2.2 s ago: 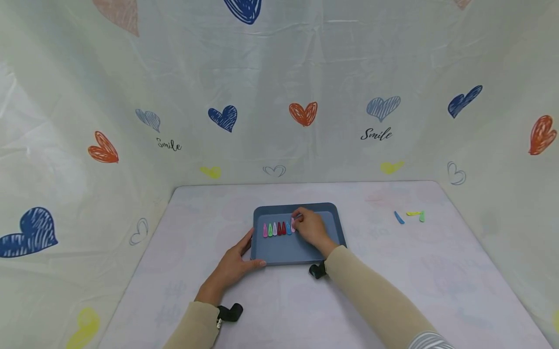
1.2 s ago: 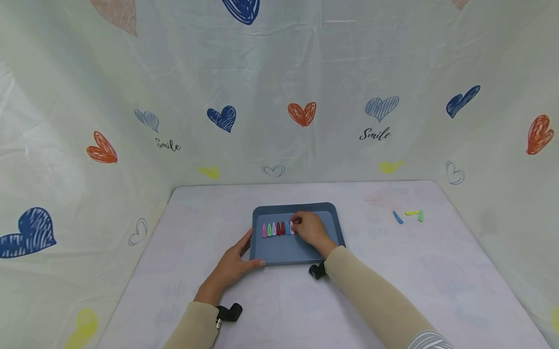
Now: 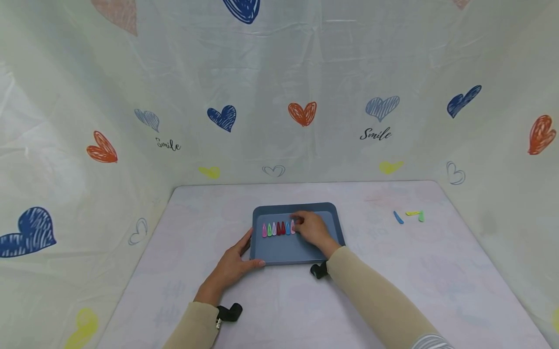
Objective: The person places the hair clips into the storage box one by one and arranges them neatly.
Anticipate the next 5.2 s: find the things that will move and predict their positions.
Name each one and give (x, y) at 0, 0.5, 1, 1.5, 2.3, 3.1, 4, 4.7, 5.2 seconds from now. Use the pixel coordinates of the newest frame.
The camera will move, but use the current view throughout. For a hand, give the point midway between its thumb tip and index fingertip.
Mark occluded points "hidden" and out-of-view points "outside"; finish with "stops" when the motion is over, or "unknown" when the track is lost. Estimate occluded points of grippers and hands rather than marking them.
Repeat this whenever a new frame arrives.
right hand: (290, 223) (288, 225) (288, 224) (288, 225) (288, 221) (316, 206) (404, 207) (405, 211) (402, 214)

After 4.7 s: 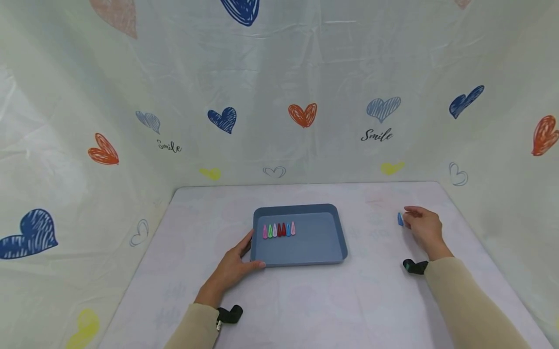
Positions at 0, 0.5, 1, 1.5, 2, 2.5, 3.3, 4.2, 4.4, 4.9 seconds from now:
blue hair clip: (400, 219) (399, 218) (400, 217) (399, 217) (395, 217) (380, 214) (358, 208) (321, 205) (314, 209) (305, 217)
right hand: (406, 213) (404, 216) (403, 217) (401, 216) (398, 213) (381, 211) (360, 204) (320, 201) (313, 205) (304, 213)

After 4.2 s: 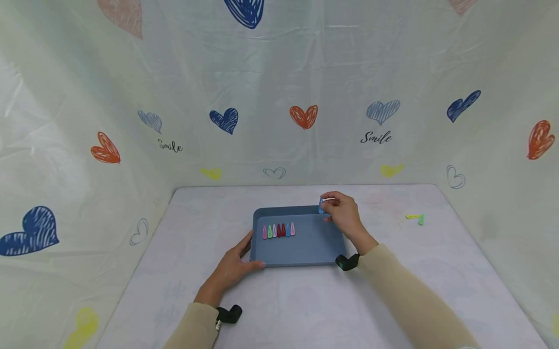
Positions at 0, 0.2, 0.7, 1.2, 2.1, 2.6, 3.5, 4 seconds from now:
blue hair clip: (321, 206) (313, 209) (305, 217) (298, 223) (298, 226) stops
right hand: (320, 202) (313, 206) (303, 214) (297, 218) (295, 222) stops

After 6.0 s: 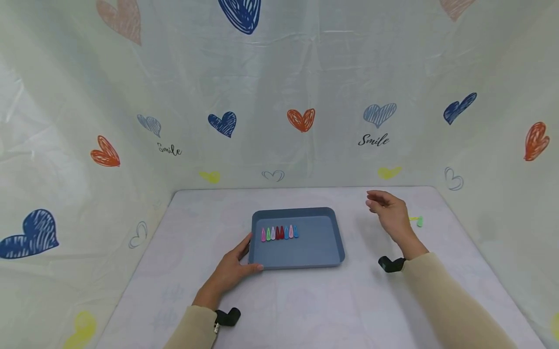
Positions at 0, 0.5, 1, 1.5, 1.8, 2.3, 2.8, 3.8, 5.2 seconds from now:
green hair clip: (420, 222) (420, 222) (420, 222) (420, 221) (421, 221) (420, 220) (419, 220) (381, 213) (329, 210)
right hand: (368, 198) (409, 202) (427, 213) (427, 220) (427, 222) (425, 222) (424, 220) (383, 210) (330, 206)

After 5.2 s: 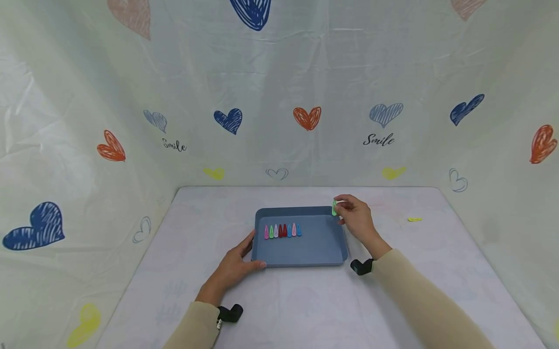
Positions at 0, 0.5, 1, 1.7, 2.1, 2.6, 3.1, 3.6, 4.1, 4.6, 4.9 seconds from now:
green hair clip: (334, 208) (323, 211) (313, 215) (306, 224) (304, 226) stops
right hand: (333, 205) (322, 206) (313, 212) (304, 220) (303, 223) (302, 225) (302, 227) (301, 226) (301, 224) (302, 220) (310, 212)

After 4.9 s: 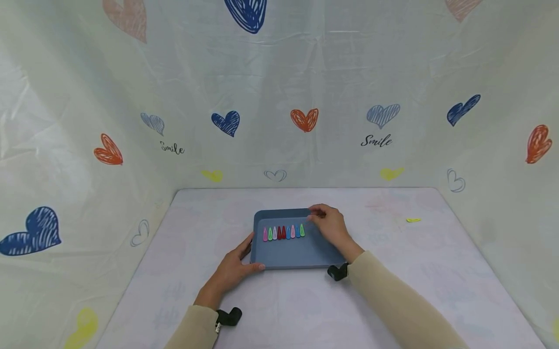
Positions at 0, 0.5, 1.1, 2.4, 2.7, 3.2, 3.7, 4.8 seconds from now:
yellow hair clip: (412, 220) (412, 220) hidden (410, 221) (411, 220) (411, 220) (412, 220) (400, 212)
right hand: (308, 214) (341, 204) (386, 207) (418, 215) (417, 217) (416, 220) (416, 220) (402, 210)

